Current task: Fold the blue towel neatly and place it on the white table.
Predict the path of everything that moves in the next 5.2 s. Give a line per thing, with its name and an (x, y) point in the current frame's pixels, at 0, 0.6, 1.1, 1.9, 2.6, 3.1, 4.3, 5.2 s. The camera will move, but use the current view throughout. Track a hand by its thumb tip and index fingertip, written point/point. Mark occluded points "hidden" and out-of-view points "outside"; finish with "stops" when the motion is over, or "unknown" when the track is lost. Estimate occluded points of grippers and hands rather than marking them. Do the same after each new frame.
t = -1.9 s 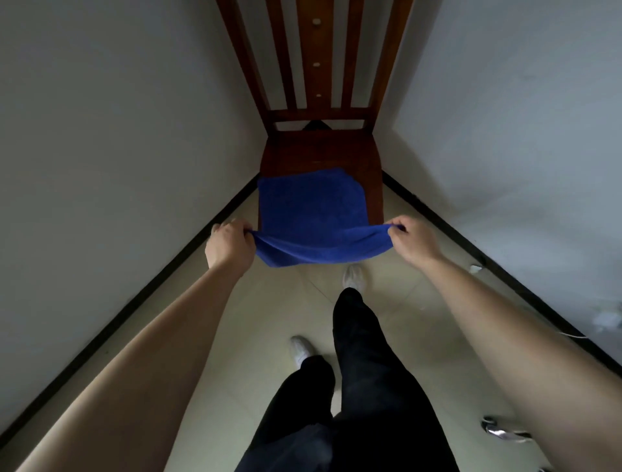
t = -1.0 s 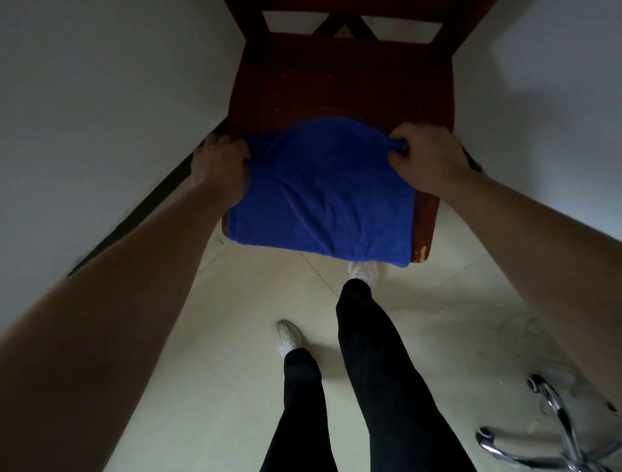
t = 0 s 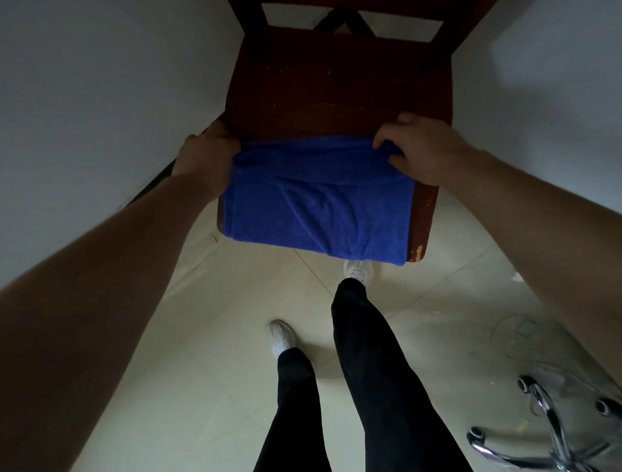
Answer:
blue towel: (319, 197) (303, 219) (285, 191) (294, 152) (302, 93) (300, 4) (307, 212) (327, 174)
left hand: (222, 155)/(229, 156) (137, 150)/(154, 152) (18, 100)/(48, 70) (13, 31)/outside outside outside (196, 196)/(201, 189) (319, 209)/(306, 157)
right hand: (389, 155)/(377, 143) (446, 190)/(439, 175) (425, 218)/(418, 177) outside outside outside (381, 150)/(383, 144) (396, 159)/(408, 159)

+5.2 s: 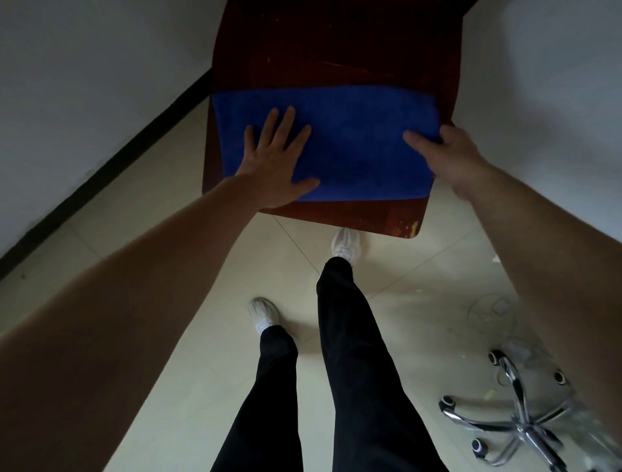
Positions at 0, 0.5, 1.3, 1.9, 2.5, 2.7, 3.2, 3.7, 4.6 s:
blue towel: (328, 143) (339, 140) (296, 126) (303, 142) (310, 164) (313, 271) hidden hidden outside
left hand: (318, 181)/(306, 122) (332, 182)/(329, 116) (214, 114)/(238, 129) (282, 150)/(274, 148) (246, 168)/(260, 126) (128, 263)/(242, 141) unknown
right hand: (403, 130)/(413, 131) (425, 139)/(422, 131) (258, 151)/(265, 130) (331, 145)/(332, 134) (373, 182)/(354, 153) (521, 201)/(405, 158) unknown

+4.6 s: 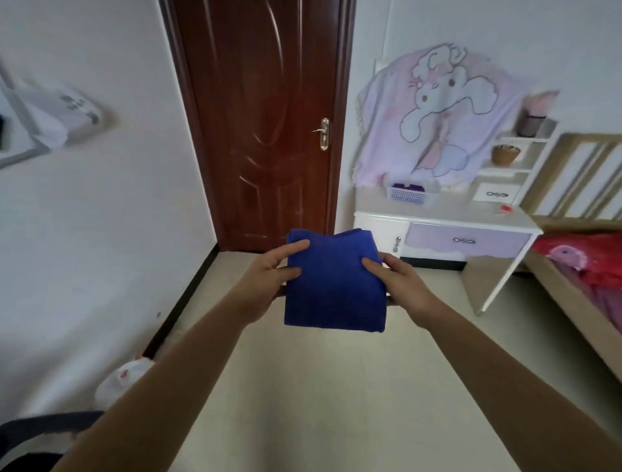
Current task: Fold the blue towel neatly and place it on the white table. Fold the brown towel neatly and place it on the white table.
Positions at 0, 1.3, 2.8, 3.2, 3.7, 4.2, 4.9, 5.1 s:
blue towel: (335, 280) (431, 167) (427, 160) hidden hidden hidden hidden hidden
left hand: (298, 266)/(306, 239) (420, 161)/(422, 151) (456, 146)/(457, 139) (593, 159)/(606, 148) outside unknown
right hand: (365, 255)/(362, 253) (447, 163)/(442, 164) (484, 153)/(493, 151) outside outside unknown

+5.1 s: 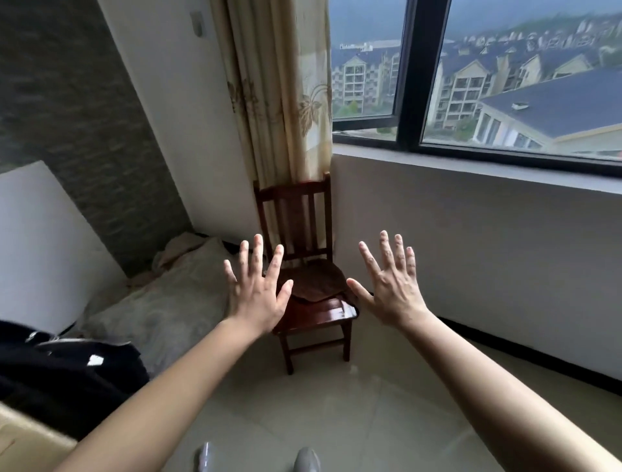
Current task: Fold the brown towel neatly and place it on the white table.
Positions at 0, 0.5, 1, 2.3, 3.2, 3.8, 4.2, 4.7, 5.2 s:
brown towel: (315, 280) (315, 280) (315, 280) (314, 279) (323, 284) (322, 280) (311, 251) (304, 210) (296, 208)
left hand: (290, 282)/(277, 251) (301, 228)/(295, 207) (292, 230)/(282, 216) (280, 287)/(280, 279) (290, 306)/(289, 298) (290, 297)/(292, 296) (278, 241)/(278, 245) (263, 175)/(258, 181) (240, 172)/(238, 174)
right hand: (351, 281)/(365, 244) (360, 232)/(368, 210) (339, 226)/(339, 213) (303, 296)/(305, 291) (305, 305)/(315, 301) (337, 288)/(338, 290) (333, 237)/(333, 239) (339, 165)/(334, 163) (338, 146)/(333, 144)

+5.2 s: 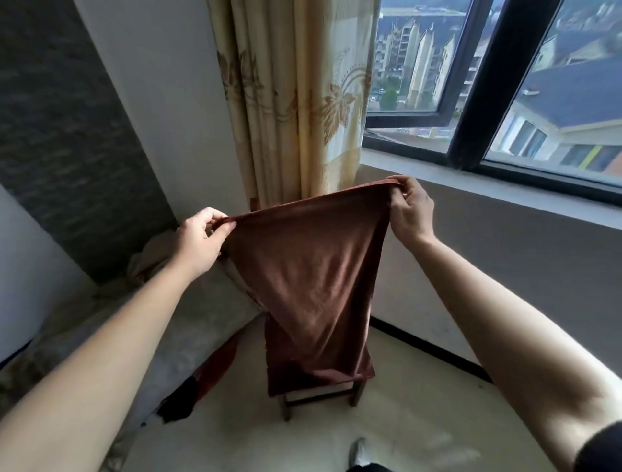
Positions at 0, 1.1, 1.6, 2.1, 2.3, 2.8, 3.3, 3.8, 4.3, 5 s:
brown towel: (316, 271) (314, 258) (307, 351) (315, 338) (314, 328) (306, 333) (304, 341) (302, 338) (304, 339) (315, 335)
left hand: (231, 222)/(227, 224) (248, 249)/(255, 252) (266, 415)/(272, 417) (269, 382)/(275, 383) (263, 345)/(265, 343) (262, 311)/(263, 311) (264, 311)/(263, 311) (264, 308)/(263, 306) (265, 309)/(267, 306) (279, 357)/(281, 353)
right hand: (395, 187)/(386, 181) (401, 237)/(385, 234) (388, 378)/(377, 376) (378, 353)/(367, 354) (364, 317)/(356, 318) (341, 298)/(338, 299) (331, 301)/(335, 305) (331, 304)/(338, 299) (330, 302)/(333, 297) (360, 341)/(360, 338)

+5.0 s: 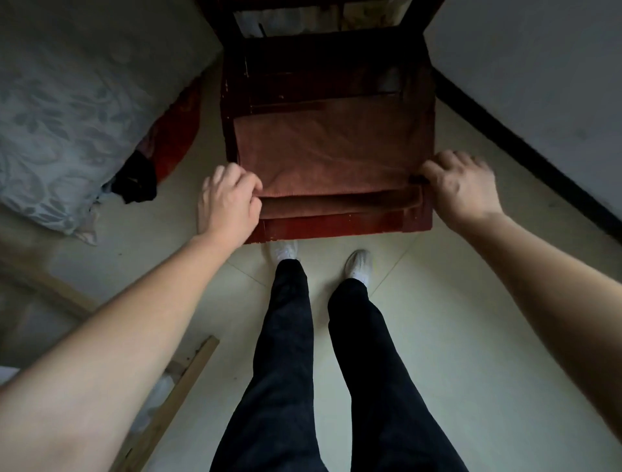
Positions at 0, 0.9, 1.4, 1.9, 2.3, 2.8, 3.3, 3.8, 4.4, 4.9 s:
brown towel: (330, 158) (338, 187) (336, 176) (338, 172) (343, 153) (284, 152) (294, 157) (294, 157) (285, 162) (310, 134)
left hand: (248, 200)/(252, 191) (283, 215)/(278, 203) (299, 213)/(301, 135) (338, 221)/(334, 133) (342, 206)/(332, 115) (214, 131)/(229, 144) (258, 130)/(254, 136) (281, 149)/(276, 145) (275, 159)/(261, 162) (275, 115)/(267, 108)
right hand: (428, 181)/(429, 171) (402, 205)/(407, 196) (377, 217)/(376, 129) (397, 174)/(411, 161) (409, 130)/(418, 124) (288, 121)/(298, 89) (332, 157)/(334, 147) (334, 163)/(337, 147) (318, 158)/(326, 151) (366, 142)/(375, 139)

